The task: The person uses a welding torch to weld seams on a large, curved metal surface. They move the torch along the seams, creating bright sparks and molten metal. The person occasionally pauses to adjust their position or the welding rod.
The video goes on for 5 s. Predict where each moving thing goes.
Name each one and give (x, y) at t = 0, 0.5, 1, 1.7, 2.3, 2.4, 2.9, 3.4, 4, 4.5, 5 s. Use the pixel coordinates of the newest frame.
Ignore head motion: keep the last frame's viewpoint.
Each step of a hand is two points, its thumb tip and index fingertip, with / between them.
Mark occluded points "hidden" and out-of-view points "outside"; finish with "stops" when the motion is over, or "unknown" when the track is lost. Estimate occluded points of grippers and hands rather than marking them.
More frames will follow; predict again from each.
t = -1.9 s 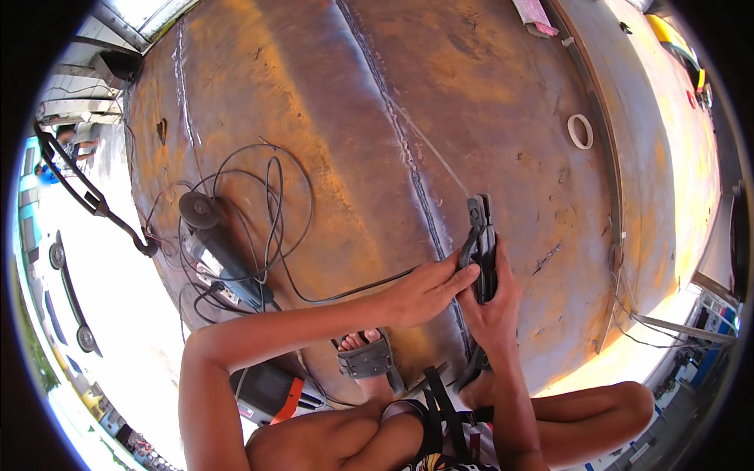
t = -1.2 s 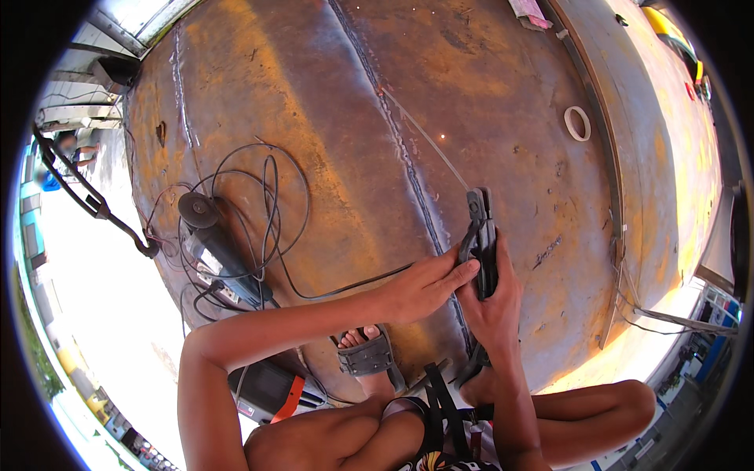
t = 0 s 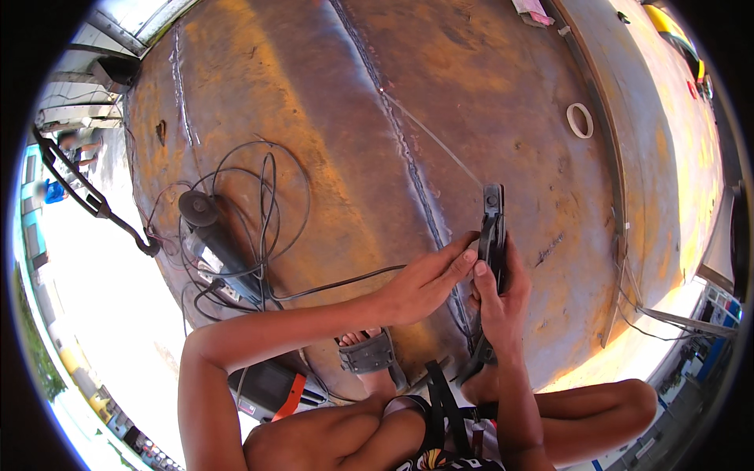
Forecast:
left hand: (474, 254)/(478, 239) (478, 260)/(483, 236) (468, 261)/(468, 258) (469, 272)/(470, 270) stops
right hand: (474, 264)/(493, 233) (476, 260)/(513, 220) (459, 262)/(494, 221) (460, 271)/(498, 230) (459, 272)/(496, 232) (458, 272)/(495, 232) (458, 274)/(495, 234) (457, 274)/(492, 234) (456, 276)/(491, 236) (457, 275)/(490, 237) (456, 276)/(485, 242)

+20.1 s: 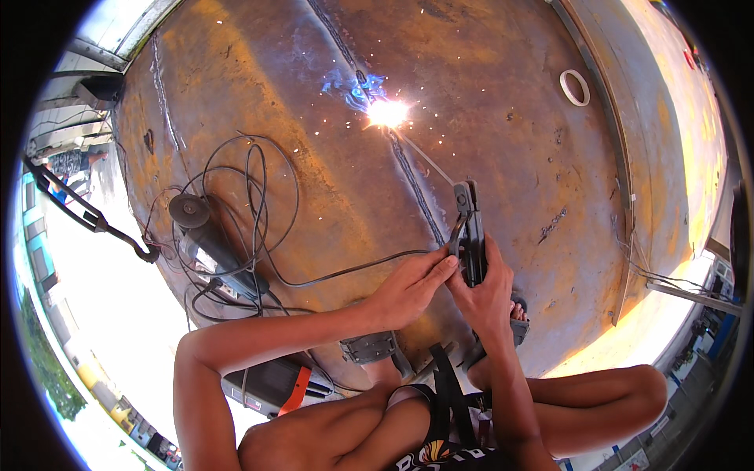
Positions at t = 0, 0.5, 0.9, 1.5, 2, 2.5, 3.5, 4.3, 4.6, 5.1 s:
left hand: (454, 260)/(463, 264) (454, 260)/(459, 271) (452, 259)/(460, 265) (453, 261)/(457, 275) (452, 261)/(455, 277) (453, 262)/(458, 276) (452, 262)/(455, 277) (451, 262)/(460, 267) (450, 262)/(459, 267) (449, 263)/(458, 261)

